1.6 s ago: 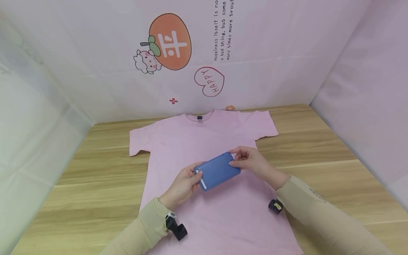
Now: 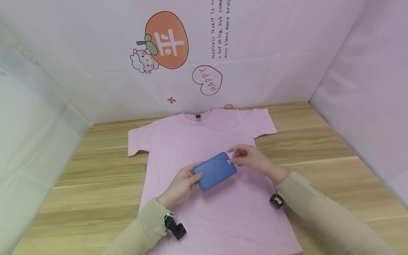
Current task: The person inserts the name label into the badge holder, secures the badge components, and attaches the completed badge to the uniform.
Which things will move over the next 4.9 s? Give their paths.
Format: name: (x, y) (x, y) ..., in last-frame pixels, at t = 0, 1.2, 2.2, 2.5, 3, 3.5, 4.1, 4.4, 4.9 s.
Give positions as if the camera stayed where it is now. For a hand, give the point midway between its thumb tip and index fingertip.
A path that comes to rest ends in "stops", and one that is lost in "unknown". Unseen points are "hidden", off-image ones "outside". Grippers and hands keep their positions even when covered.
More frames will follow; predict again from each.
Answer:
right hand: (234, 157) (242, 143) (238, 151) (238, 152) (237, 153) (236, 148) (236, 143) stops

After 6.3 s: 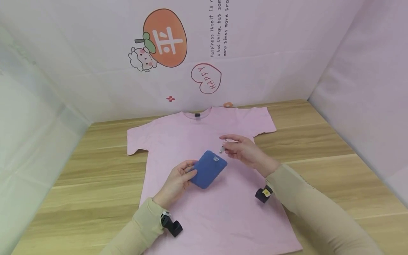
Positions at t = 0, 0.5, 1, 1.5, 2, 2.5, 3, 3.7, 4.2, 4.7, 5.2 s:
blue badge holder: (208, 169) (213, 171) (213, 172) (210, 175) (208, 179) (206, 184) (206, 186) (204, 187) (206, 189) (206, 192) (207, 195)
metal badge clip with clear strap: (223, 148) (218, 151) (217, 152) (215, 152) (216, 154) (216, 156) (216, 158) (217, 159) (218, 160) (218, 159) (221, 163)
left hand: (202, 168) (208, 165) (215, 162) (216, 160) (218, 162) (221, 165) (222, 168) (221, 170) (223, 171) (222, 169) (223, 172)
right hand: (226, 142) (221, 145) (219, 145) (217, 145) (218, 148) (218, 150) (218, 152) (218, 154) (220, 154) (228, 149) (227, 162)

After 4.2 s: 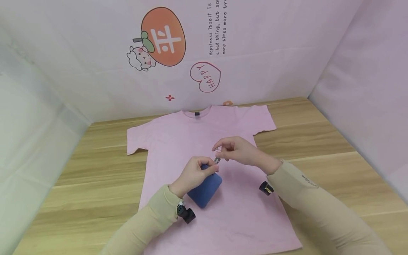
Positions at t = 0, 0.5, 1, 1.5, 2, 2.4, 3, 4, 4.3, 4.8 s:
blue badge holder: (205, 188) (206, 191) (206, 194) (207, 195) (210, 188) (209, 178) (208, 179) (223, 186) stops
metal badge clip with clear strap: (217, 159) (218, 158) (220, 162) (222, 166) (223, 165) (219, 156) (215, 156) (223, 159) (222, 161) (217, 158)
left hand: (222, 170) (221, 168) (223, 171) (225, 172) (225, 168) (215, 157) (217, 154) (223, 164) (227, 167) (223, 164)
right hand: (219, 153) (227, 148) (227, 161) (230, 164) (229, 163) (225, 152) (222, 148) (220, 152) (221, 150) (228, 145)

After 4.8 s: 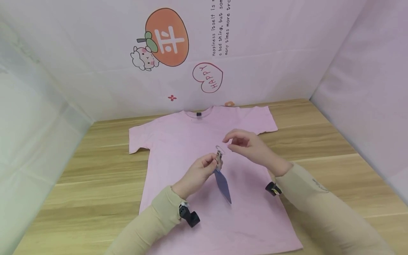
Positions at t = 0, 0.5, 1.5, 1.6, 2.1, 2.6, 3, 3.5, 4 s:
blue badge holder: (223, 186) (212, 195) (221, 185) (221, 184) (217, 184) (215, 185) (218, 186) stops
left hand: (225, 164) (222, 163) (224, 157) (222, 156) (221, 152) stops
right hand: (230, 145) (232, 149) (232, 155) (231, 155) (227, 154) stops

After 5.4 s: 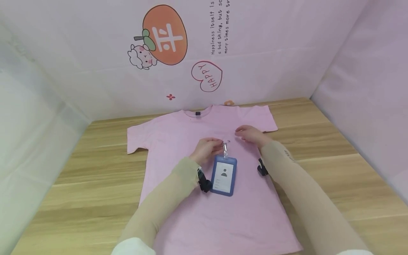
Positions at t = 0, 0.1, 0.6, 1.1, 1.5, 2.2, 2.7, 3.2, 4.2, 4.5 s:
blue badge holder: (224, 176) (224, 173) (227, 168) stops
metal badge clip with clear strap: (225, 148) (225, 145) (228, 143) (230, 144) (230, 144) (232, 143) stops
left hand: (227, 142) (227, 140) (231, 138) (232, 140) (233, 140) (235, 138) (235, 137) (236, 137) (235, 135) (235, 133)

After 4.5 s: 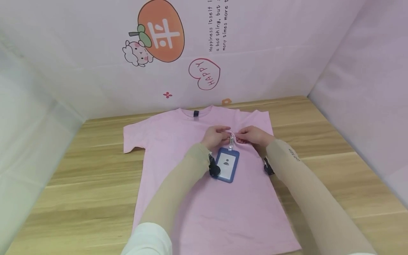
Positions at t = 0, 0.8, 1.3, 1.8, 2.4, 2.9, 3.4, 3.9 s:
blue badge holder: (226, 165) (227, 166) (235, 165) stops
left hand: (234, 132) (234, 136) (232, 137) (231, 138) (233, 135) (224, 131) (211, 137) unknown
right hand: (239, 138) (239, 137) (238, 135) (237, 135) (239, 135) (245, 135) (250, 132) unknown

